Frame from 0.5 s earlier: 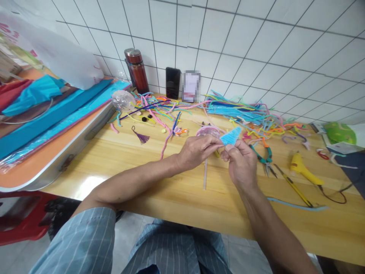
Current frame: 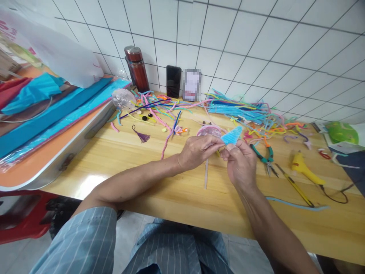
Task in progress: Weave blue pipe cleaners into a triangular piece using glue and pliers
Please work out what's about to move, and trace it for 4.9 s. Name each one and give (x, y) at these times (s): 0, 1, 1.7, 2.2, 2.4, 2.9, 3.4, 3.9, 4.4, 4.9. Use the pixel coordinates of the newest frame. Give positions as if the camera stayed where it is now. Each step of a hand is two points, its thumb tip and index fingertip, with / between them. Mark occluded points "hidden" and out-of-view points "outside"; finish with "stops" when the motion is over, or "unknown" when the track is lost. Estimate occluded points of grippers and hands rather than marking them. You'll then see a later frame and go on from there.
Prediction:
blue woven pipe cleaner triangle: (232, 136) (223, 134) (223, 135) (224, 136) (224, 136) (226, 138) (224, 139) (226, 140) (252, 134) (229, 133)
left hand: (222, 146)/(221, 144) (226, 135)/(218, 142) (227, 140)/(218, 145) (226, 140)/(218, 145) (225, 136)/(218, 143) (227, 139)/(218, 146) (225, 138)/(218, 148) (228, 145)/(219, 152) (204, 131)/(198, 124) (217, 150)/(208, 128)
right hand: (227, 145)/(229, 153) (226, 144)/(223, 135) (223, 144)/(218, 138) (226, 141)/(225, 152) (224, 142)/(225, 152) (227, 144)/(224, 155) (225, 145)/(222, 155) (228, 147)/(223, 155) (254, 135)/(249, 143) (231, 136)/(228, 141)

